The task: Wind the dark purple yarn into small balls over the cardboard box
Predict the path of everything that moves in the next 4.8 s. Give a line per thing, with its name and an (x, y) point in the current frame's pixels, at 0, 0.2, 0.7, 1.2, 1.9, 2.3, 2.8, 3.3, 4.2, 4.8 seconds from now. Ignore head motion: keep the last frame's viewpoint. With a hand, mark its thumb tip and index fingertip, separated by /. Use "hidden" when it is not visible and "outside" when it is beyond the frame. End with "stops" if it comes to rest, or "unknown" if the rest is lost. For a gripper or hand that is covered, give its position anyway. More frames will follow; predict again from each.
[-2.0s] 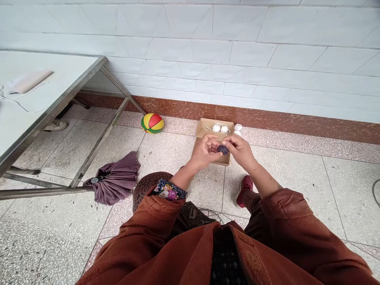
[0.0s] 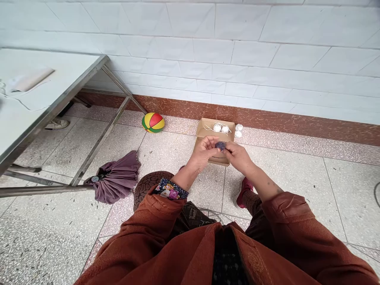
dark purple yarn ball: (220, 146) (218, 145) (218, 143) (220, 144) (223, 151) (222, 147) (222, 150) (216, 143) (213, 142) (219, 144)
left hand: (221, 150)/(217, 139) (221, 148)/(216, 143) (220, 146)/(215, 140) (224, 149)/(220, 142) (226, 157)/(223, 149) (223, 151)/(222, 143) (224, 155)/(218, 141) (219, 147)/(215, 141) (219, 145)/(212, 140) (220, 147)/(216, 140)

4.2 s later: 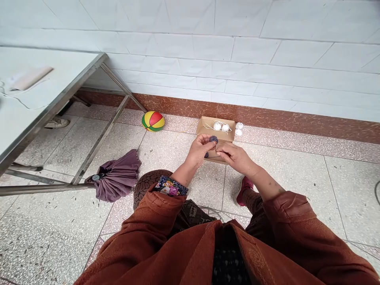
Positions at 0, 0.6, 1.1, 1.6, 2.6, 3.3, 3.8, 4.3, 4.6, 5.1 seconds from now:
dark purple yarn ball: (213, 140) (218, 142) (223, 149) (216, 142) (226, 142) (243, 144) (234, 146) (223, 145) (216, 139) (215, 139)
left hand: (218, 143)/(212, 139) (219, 146)/(216, 139) (224, 155)/(221, 144) (220, 146)/(214, 140) (228, 146)/(222, 131) (243, 150)/(240, 131) (233, 151)/(231, 132) (225, 150)/(222, 132) (217, 143)/(212, 128) (216, 144)/(211, 126)
right hand: (217, 152)/(216, 154) (221, 147)/(220, 150) (223, 141)/(223, 144) (219, 150)/(218, 153) (229, 140)/(229, 144) (242, 138)/(242, 142) (234, 139)/(235, 143) (224, 139)/(225, 142) (217, 144)/(219, 148) (216, 136)/(217, 140)

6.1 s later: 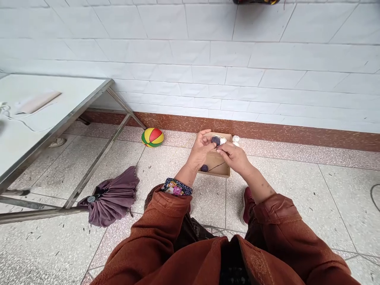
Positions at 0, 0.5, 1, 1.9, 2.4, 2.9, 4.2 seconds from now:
dark purple yarn ball: (216, 141) (222, 147) (225, 155) (225, 151) (224, 154) (218, 148) (224, 148)
left hand: (218, 145)/(210, 131) (222, 154)/(218, 136) (226, 159)/(222, 143) (225, 157)/(222, 142) (226, 161)/(223, 144) (220, 152)/(216, 139) (224, 150)/(222, 146)
right hand: (217, 151)/(217, 154) (223, 145)/(223, 149) (223, 149)/(224, 153) (225, 148)/(226, 151) (225, 148)/(225, 152) (219, 157)/(219, 160) (227, 145)/(227, 147)

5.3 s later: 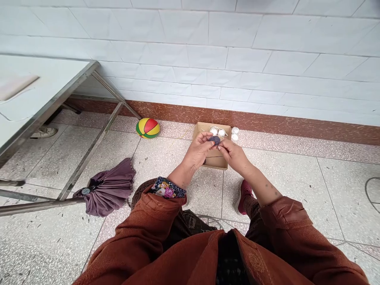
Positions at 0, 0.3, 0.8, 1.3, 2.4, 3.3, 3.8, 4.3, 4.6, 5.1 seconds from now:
dark purple yarn ball: (215, 140) (216, 144) (215, 141) (215, 140) (224, 148) (220, 143) (219, 147) (216, 143) (216, 147) (213, 141)
left hand: (216, 143)/(212, 136) (220, 148)/(216, 138) (218, 144)/(211, 135) (217, 143)/(210, 134) (223, 152)/(219, 139) (220, 147)/(215, 136) (222, 152)/(217, 142) (218, 147)/(213, 135) (220, 153)/(214, 139) (215, 144)/(209, 135)
right hand: (218, 147)/(217, 151) (220, 147)/(219, 150) (216, 151)/(215, 154) (216, 151)/(216, 155) (225, 141)/(224, 145) (222, 145)/(222, 150) (224, 146)/(224, 150) (219, 149)/(220, 154) (220, 149)/(219, 152) (216, 153)/(214, 156)

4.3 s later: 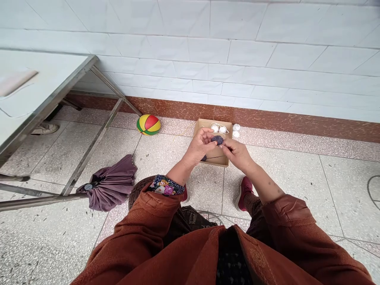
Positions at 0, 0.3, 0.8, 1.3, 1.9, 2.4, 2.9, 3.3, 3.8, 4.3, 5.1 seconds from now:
dark purple yarn ball: (217, 140) (217, 144) (214, 138) (224, 145) (224, 149) (218, 145) (217, 141) (223, 151) (217, 141) (225, 149) (225, 152)
left hand: (219, 144)/(214, 132) (221, 150)/(215, 135) (215, 141)/(210, 132) (224, 149)/(220, 134) (223, 152)/(223, 137) (221, 149)/(221, 141) (218, 145)/(218, 138) (224, 155)/(224, 135) (220, 145)/(218, 138) (226, 156)/(225, 139) (225, 158)/(225, 139)
right hand: (220, 146)/(221, 151) (221, 146)/(220, 150) (216, 150)/(215, 153) (225, 140)/(224, 144) (225, 138)/(225, 143) (221, 144)/(222, 147) (221, 145)/(220, 148) (223, 142)/(224, 145) (220, 147)/(221, 150) (224, 141)/(225, 145) (224, 143)/(224, 147)

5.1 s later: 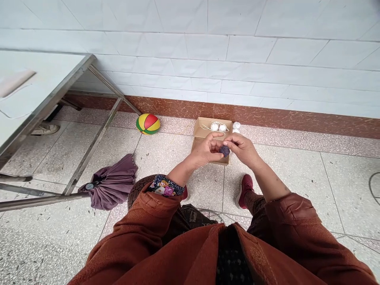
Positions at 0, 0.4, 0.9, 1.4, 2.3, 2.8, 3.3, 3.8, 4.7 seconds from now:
dark purple yarn ball: (224, 150) (215, 141) (221, 144) (226, 150) (216, 141) (224, 146) (227, 154) (216, 140) (225, 152)
left hand: (224, 157)/(224, 137) (219, 146)/(212, 139) (221, 150)/(217, 134) (225, 157)/(224, 136) (218, 146)/(212, 132) (223, 153)/(221, 131) (225, 160)/(227, 136) (219, 146)/(213, 130) (225, 159)/(226, 136)
right hand: (223, 142)/(223, 146) (219, 152)/(218, 155) (223, 144)/(224, 148) (224, 142)/(225, 146) (220, 149)/(221, 154) (224, 144)/(226, 149) (224, 144)/(226, 148) (220, 152)/(221, 154) (225, 142)/(226, 146)

